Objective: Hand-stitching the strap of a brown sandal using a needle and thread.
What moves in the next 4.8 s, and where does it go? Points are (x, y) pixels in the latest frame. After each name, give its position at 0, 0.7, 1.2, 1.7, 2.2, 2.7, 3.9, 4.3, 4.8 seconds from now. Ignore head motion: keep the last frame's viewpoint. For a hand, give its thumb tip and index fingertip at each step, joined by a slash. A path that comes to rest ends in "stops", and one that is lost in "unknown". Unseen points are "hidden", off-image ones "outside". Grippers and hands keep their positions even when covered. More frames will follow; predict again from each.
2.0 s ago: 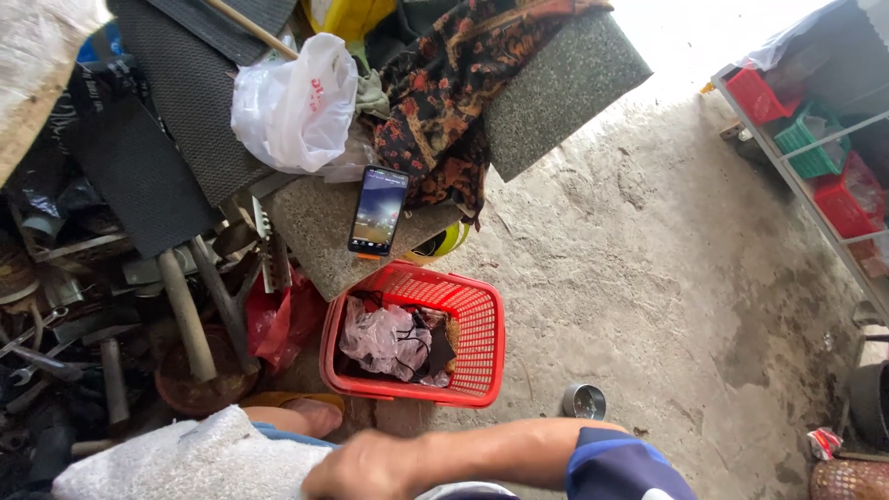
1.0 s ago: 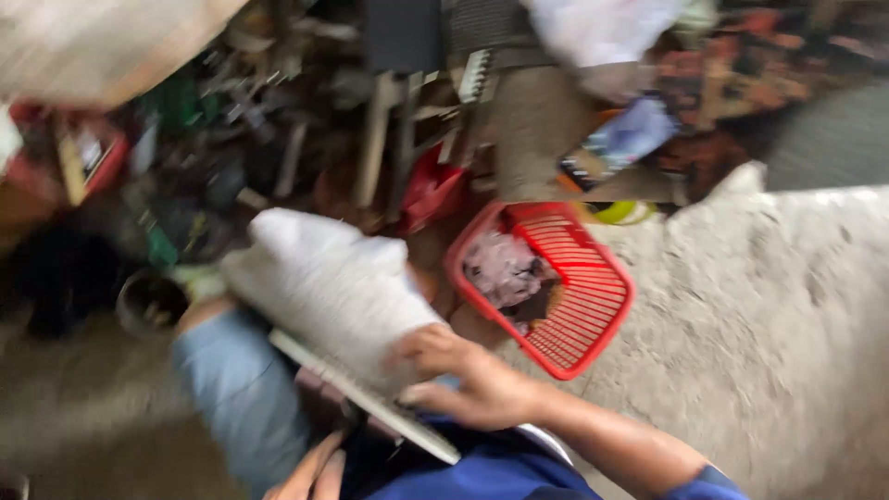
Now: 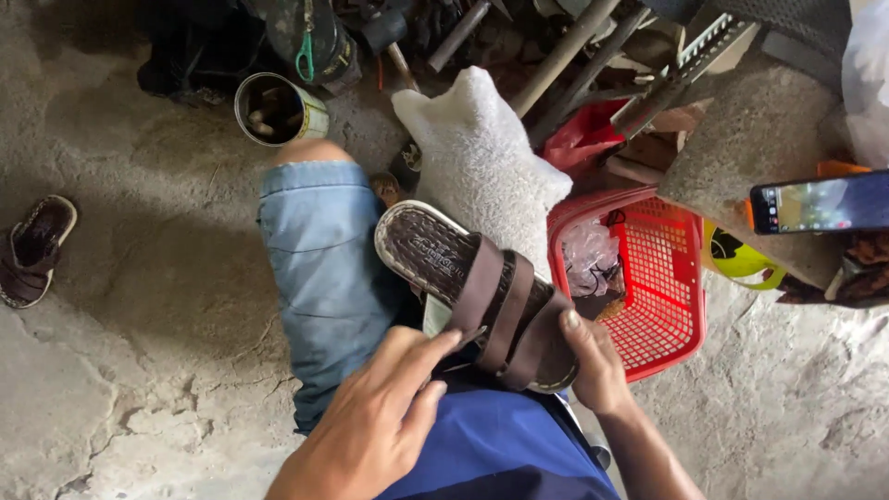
brown strapped sandal: (479, 297) (477, 299) (471, 293) (470, 293) (478, 298) (469, 286) (453, 322) (460, 321) (440, 321)
stitching awl needle: (467, 337) (495, 333) (493, 306) (490, 304) (450, 305) hidden hidden hidden hidden
left hand: (439, 385)/(457, 334) (459, 382)/(489, 343) (468, 349)/(487, 312) (473, 352)/(484, 309) (419, 348)/(457, 309) (422, 320)/(458, 296) (395, 332)/(400, 332) (425, 328)/(425, 317) (409, 322)/(383, 326)
right hand: (566, 315)/(533, 338) (561, 322)/(542, 353) (559, 308)/(522, 311) (558, 307)/(522, 307) (505, 370)/(508, 322) (492, 368)/(496, 301) (483, 316)/(473, 308) (495, 315)/(485, 299) (479, 321)/(475, 277)

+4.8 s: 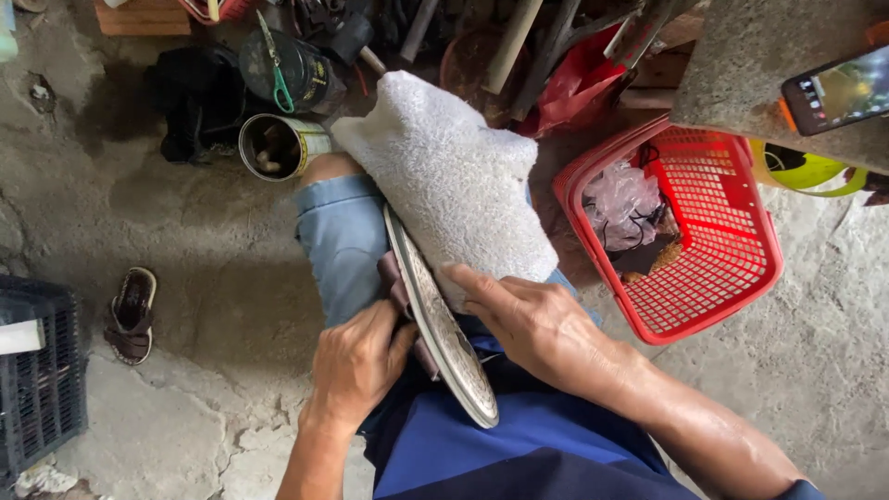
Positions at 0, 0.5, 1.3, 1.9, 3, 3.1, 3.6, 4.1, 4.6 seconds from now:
brown strapped sandal: (436, 317) (409, 327) (424, 305) (463, 302) (458, 301) (460, 299) (456, 298) stops
stitching awl needle: hidden hidden (391, 334) (417, 331) (461, 332) (456, 321) (448, 315) (451, 303) hidden
left hand: (415, 322)/(394, 330) (362, 373)/(328, 402) (391, 352)/(382, 355) (413, 347)/(417, 359) (437, 323)/(437, 294) (433, 315)/(433, 288) (447, 319)/(444, 318) (437, 306)/(428, 317) (446, 345)/(445, 354)
right hand: (475, 309)/(455, 268) (461, 317)/(443, 301) (454, 373)/(453, 320) (532, 328)/(534, 356) (501, 322)/(492, 332) (503, 322)/(495, 333) (501, 320)/(494, 336) (504, 323)/(496, 336) (512, 324)/(502, 337)

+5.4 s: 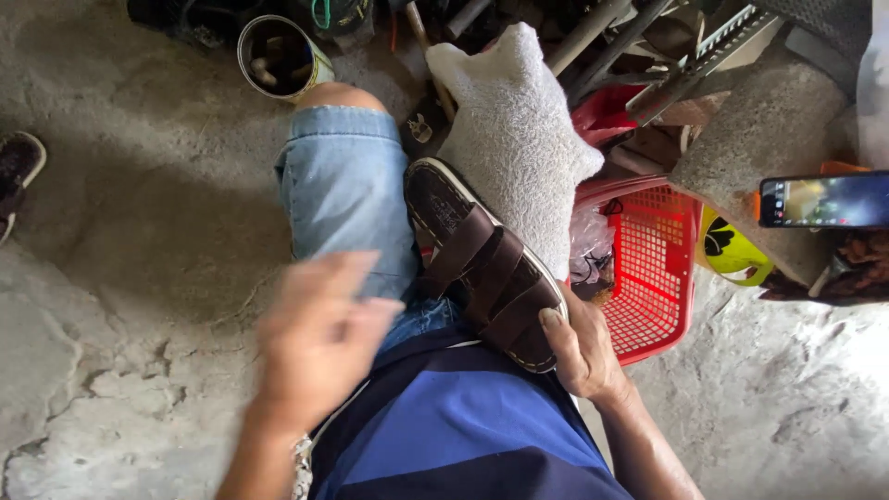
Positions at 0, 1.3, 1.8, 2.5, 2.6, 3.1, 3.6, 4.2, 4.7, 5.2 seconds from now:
brown strapped sandal: (483, 267) (494, 274) (505, 286) (530, 271) (531, 268) (531, 262) (514, 243) (499, 226) (514, 248) (503, 274)
stitching awl needle: hidden (448, 276) (485, 305) (506, 282) (502, 281) (500, 279) (479, 278) hidden hidden hidden
left hand: (391, 302)/(375, 261) (416, 337)/(432, 289) (463, 359)/(478, 315) (479, 329)/(498, 284) (481, 328)/(494, 285) (479, 328)/(493, 282) (446, 318)/(480, 278) (451, 293)/(481, 267) (440, 294)/(449, 271) (426, 294)/(423, 299)
right hand: (548, 313)/(536, 318) (558, 307)/(530, 314) (531, 328)/(531, 353) (547, 316)/(540, 340) (545, 316)/(544, 340) (546, 319)/(536, 339) (522, 329)/(519, 303) (499, 326)/(515, 263) (543, 307)/(527, 289) (521, 322)/(513, 312)

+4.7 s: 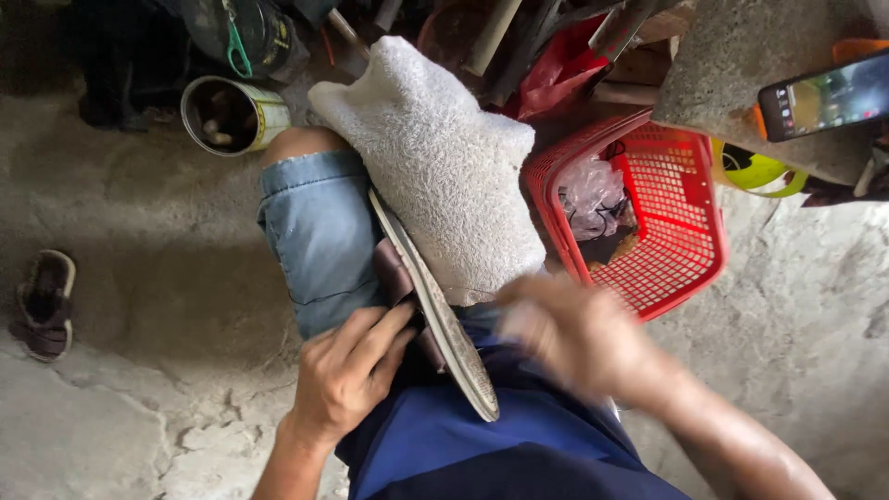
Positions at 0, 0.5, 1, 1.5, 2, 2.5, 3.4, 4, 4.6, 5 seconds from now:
brown strapped sandal: (431, 303) (445, 315) (455, 323) (437, 319) (415, 321) (420, 298) (440, 304) stops
stitching awl needle: hidden hidden hidden (418, 312) (403, 330) (384, 353) (446, 386) (461, 338) (451, 341) (450, 345)
left hand: (408, 331)/(409, 308) (401, 328)/(401, 333) (421, 326)/(406, 330) (407, 342)/(377, 324) (378, 372)/(328, 403) (391, 369)/(371, 387) (447, 377)/(452, 349) (455, 325)/(470, 293) (433, 324)/(416, 366) (412, 321)/(429, 305)
right hand: (509, 325)/(497, 302) (489, 347)/(481, 336) (488, 324)/(455, 296) (474, 327)/(455, 303) (488, 365)/(465, 366) (444, 373)/(451, 304) (495, 329)/(493, 346) (493, 331)/(480, 338) stops

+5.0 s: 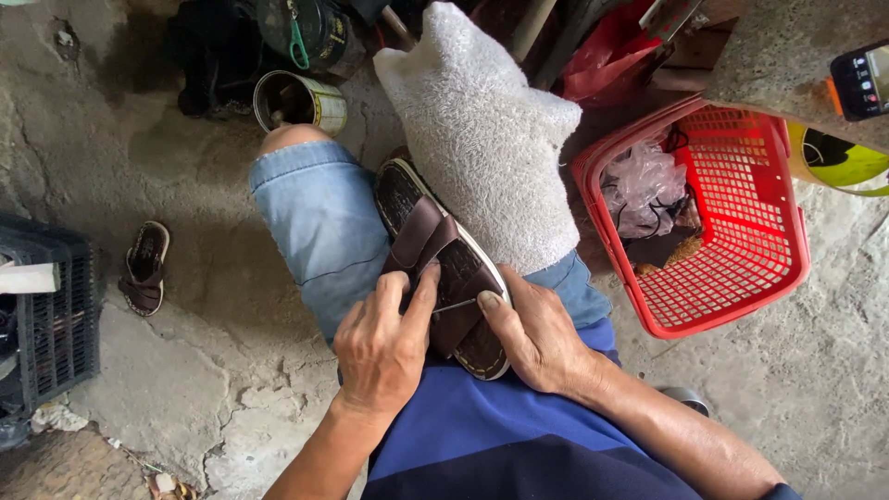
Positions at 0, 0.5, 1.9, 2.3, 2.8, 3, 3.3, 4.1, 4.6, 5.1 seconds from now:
brown strapped sandal: (444, 269) (445, 270) (474, 279) (488, 260) (476, 260) (472, 264) (469, 265) (475, 253) (473, 232) (474, 222)
stitching awl needle: (450, 307) (450, 293) hidden hidden (449, 277) (465, 272) (482, 260) (473, 257) (455, 239) hidden
left hand: (415, 280)/(432, 267) (425, 264)/(435, 259) (179, 461)/(192, 467) (312, 337)/(302, 297) (420, 327)/(439, 288) (433, 322)/(453, 282) (452, 310)/(471, 268) (442, 309)/(466, 264) (421, 284)/(451, 244) (458, 260)/(479, 229)
right hand: (486, 296)/(488, 310) (488, 298)/(488, 310) (613, 303)/(665, 333) (513, 312)/(532, 324) (537, 294)/(528, 297) (548, 291)/(536, 294) (549, 289)/(542, 299) (529, 292)/(540, 309) (513, 296)/(508, 264) (519, 290)/(517, 228)

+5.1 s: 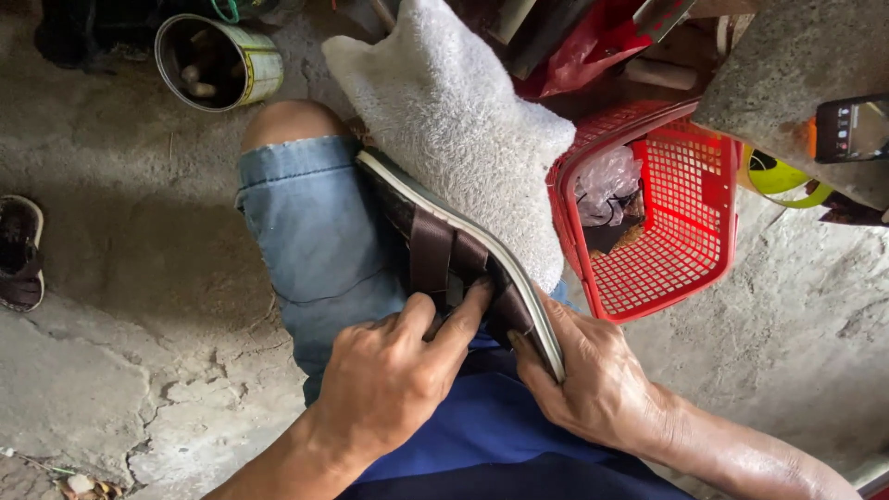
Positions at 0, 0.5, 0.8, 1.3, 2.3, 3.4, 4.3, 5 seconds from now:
brown strapped sandal: (465, 258) (454, 247) (388, 286) (390, 283) (387, 281) (392, 286) (405, 263) (404, 286)
stitching awl needle: hidden hidden hidden hidden hidden (340, 350) hidden (291, 351)
left hand: (458, 320)/(484, 288) (463, 319)/(482, 278) (367, 332)/(362, 307) (350, 310)/(355, 322) (364, 310)/(326, 323) (320, 373)/(297, 355) (415, 301)/(391, 307) (317, 367)/(280, 379)
right hand: (521, 346)/(520, 279) (511, 336)/(517, 316) (424, 419)/(423, 317) (443, 298)/(442, 279) (411, 332)/(405, 285) (427, 349)/(424, 294) (440, 350)/(437, 290) (477, 330)/(453, 293)

